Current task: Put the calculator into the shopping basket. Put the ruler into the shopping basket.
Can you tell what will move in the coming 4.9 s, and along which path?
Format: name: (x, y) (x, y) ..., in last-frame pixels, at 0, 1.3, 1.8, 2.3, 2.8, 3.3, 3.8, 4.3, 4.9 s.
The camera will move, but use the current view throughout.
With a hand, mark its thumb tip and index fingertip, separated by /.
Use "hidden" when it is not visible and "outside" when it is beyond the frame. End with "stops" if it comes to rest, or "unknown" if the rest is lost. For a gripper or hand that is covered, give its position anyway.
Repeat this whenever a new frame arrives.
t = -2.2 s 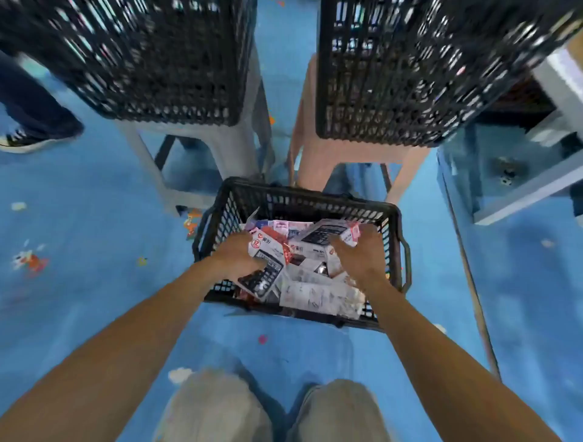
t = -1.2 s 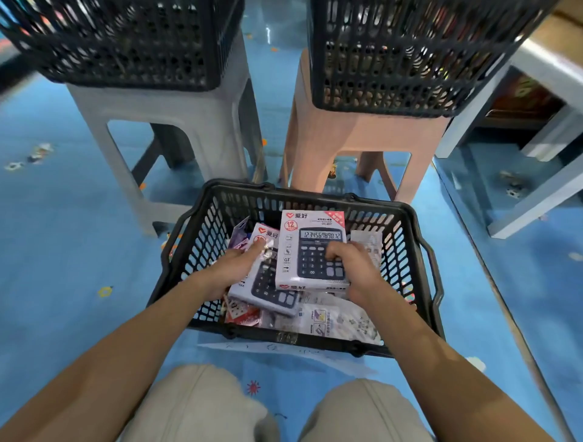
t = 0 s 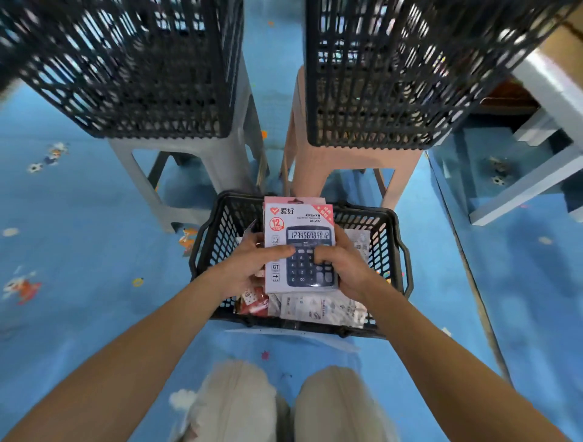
white and pink calculator box: (300, 246) outside (386, 6) (350, 97) (369, 46) (363, 49) (363, 49) hidden hidden
left hand: (297, 255)/(282, 237) outside outside/(375, 7) (348, 92)/(350, 90) (368, 47)/(358, 49) outside (314, 180)/(304, 193) (308, 301)/(311, 289) (296, 274)/(298, 272)
right hand: (314, 263)/(312, 228) outside (406, 9)/outside (369, 100)/(357, 100) (397, 31)/(401, 37) outside (450, 177)/(438, 159) (349, 290)/(344, 284) (335, 261)/(330, 244)

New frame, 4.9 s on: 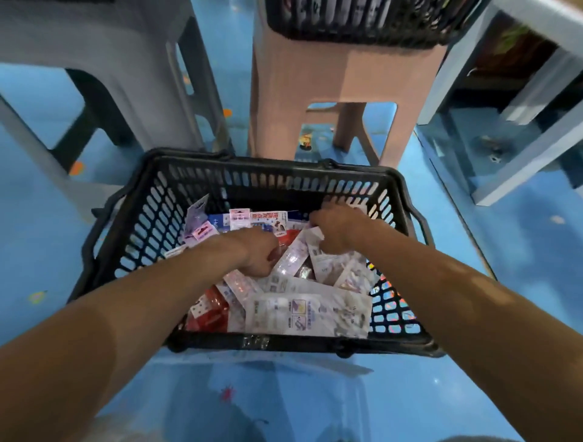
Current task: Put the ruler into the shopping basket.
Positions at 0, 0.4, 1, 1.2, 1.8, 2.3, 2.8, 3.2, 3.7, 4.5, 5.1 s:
bunch of pink packaged rulers: (240, 223) (240, 223) (240, 223) (240, 223) (236, 255) (222, 255) (234, 258) (226, 244) (232, 240) (220, 238) (237, 232)
pink packaged ruler: (219, 255) (232, 243) (251, 224) (269, 229) (273, 234) (276, 235) (274, 239) (264, 226) hidden hidden hidden
left hand: (267, 266)/(270, 262) (228, 282)/(247, 256) (208, 259)/(200, 258) (205, 267)/(197, 256) (231, 250)/(227, 245) (241, 224)/(229, 239) (234, 244)/(221, 226) (232, 212)/(240, 197) (242, 201)/(242, 198) (225, 193)/(237, 208) (245, 180)/(255, 201)
right hand: (321, 245)/(314, 223) (258, 262)/(254, 251) (252, 230)/(252, 226) (269, 234)/(270, 223) (271, 241)/(269, 232) (270, 239)/(269, 229) (266, 236)/(267, 230) (261, 225)/(254, 215) (262, 221)/(272, 221) (289, 214)/(289, 206) (240, 213)/(261, 206)

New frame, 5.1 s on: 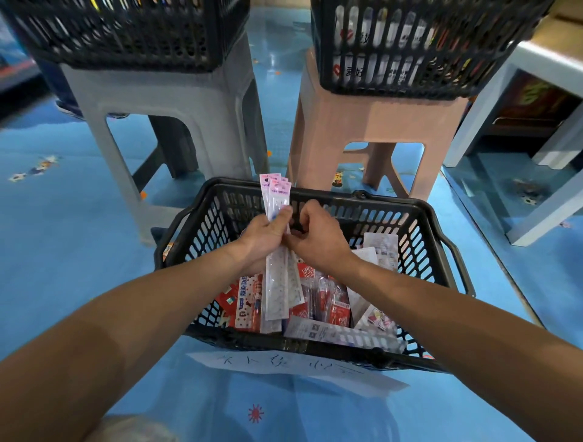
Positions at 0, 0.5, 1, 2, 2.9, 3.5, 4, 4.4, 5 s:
bunch of pink packaged rulers: (278, 251) (251, 209) (250, 206) (309, 159) hidden outside (422, 41) (428, 24) outside
left hand: (289, 205)/(295, 224) (262, 175)/(257, 182) (262, 178)/(257, 190) (339, 125)/(336, 148) unknown
right hand: (284, 233)/(303, 227) (304, 230)/(281, 260) (276, 231)/(274, 237) (328, 183)/(322, 169) unknown

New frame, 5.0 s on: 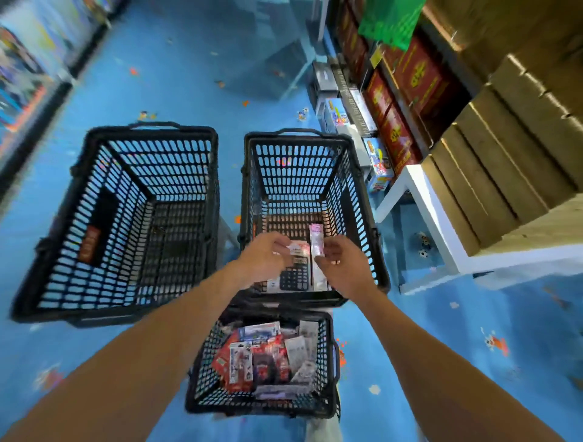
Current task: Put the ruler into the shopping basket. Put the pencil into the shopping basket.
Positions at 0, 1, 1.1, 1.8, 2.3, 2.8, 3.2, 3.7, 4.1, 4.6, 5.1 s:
bunch of red pencil packs: hidden hidden hidden hidden (263, 331) (255, 339) (250, 344) (249, 356) (247, 363) (249, 359) (249, 346)
left hand: (294, 260)/(290, 247) (264, 391)/(260, 384) (261, 386)/(259, 381) (272, 371)/(285, 340) (260, 340)/(261, 339) (258, 343)/(260, 337) (254, 347)/(256, 341) (250, 337)/(257, 348) (248, 341)/(258, 350) (256, 345)/(261, 348) (258, 347)/(255, 337)
right hand: (316, 259)/(323, 246) (289, 387)/(284, 382) (285, 387)/(280, 376) (286, 352)/(284, 351) (303, 340)/(302, 327) (291, 344)/(289, 342) (282, 373)/(271, 358) (260, 351)/(258, 343) (256, 375)/(247, 373) (259, 371)/(245, 375) (298, 356)/(295, 335)

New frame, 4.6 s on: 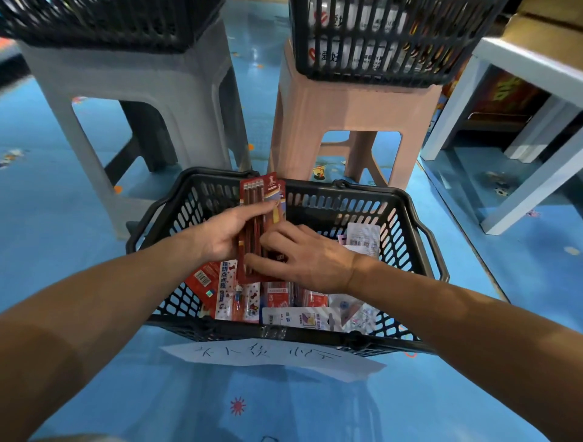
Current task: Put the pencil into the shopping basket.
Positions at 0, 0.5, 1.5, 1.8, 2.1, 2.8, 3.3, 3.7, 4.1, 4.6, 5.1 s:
bunch of red pencil packs: (261, 228) (259, 229) (265, 236) (260, 223) (266, 232) (274, 238) (272, 241) (264, 239) (267, 247) (265, 251) (271, 231)
red pencil pack: hidden hidden hidden hidden hidden hidden hidden (348, 264) (326, 225) (333, 194) (307, 177)
left hand: (276, 206)/(283, 219) (277, 229)/(271, 219) (268, 186)/(286, 212) (248, 168)/(283, 209) (276, 197)/(283, 212) (289, 222)/(285, 220) (287, 225)/(282, 221) (280, 223)/(275, 219) (278, 212)/(273, 216) (284, 212)/(273, 217) (265, 185)/(269, 204)
right hand: (279, 255)/(250, 250) (347, 272)/(339, 241) (299, 190)/(292, 179) (273, 237)/(258, 231) (291, 275)/(266, 233) (336, 260)/(352, 224) (346, 258)/(357, 243) (353, 226)/(341, 219) (352, 186)/(343, 163) (378, 174)/(381, 150) (357, 206)/(360, 180)

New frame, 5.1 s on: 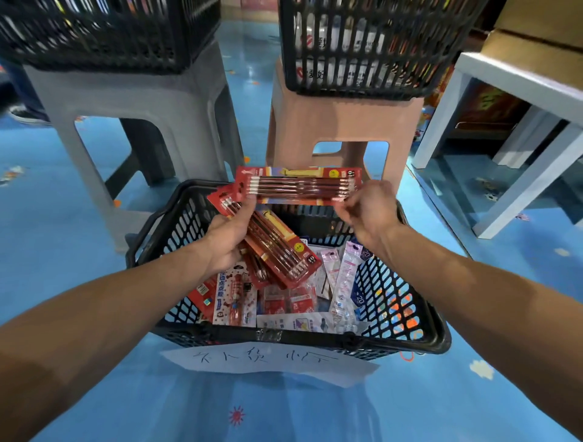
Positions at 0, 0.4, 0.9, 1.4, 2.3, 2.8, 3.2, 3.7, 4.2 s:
bunch of red pencil packs: (266, 239) (249, 224) (280, 225) (316, 218) (313, 222) (313, 189) (351, 1) hidden outside
left hand: (259, 194)/(264, 213) (256, 200)/(248, 200) (279, 184)/(293, 200) (332, 277)/(311, 200) (314, 257)/(298, 207) (304, 163)/(320, 189) outside/(328, 73) unknown
right hand: (348, 213)/(350, 188) (276, 239)/(286, 245) (264, 201)/(259, 209) (299, 196)/(292, 210) (292, 211)/(294, 216) (307, 153)/(307, 176) outside unknown

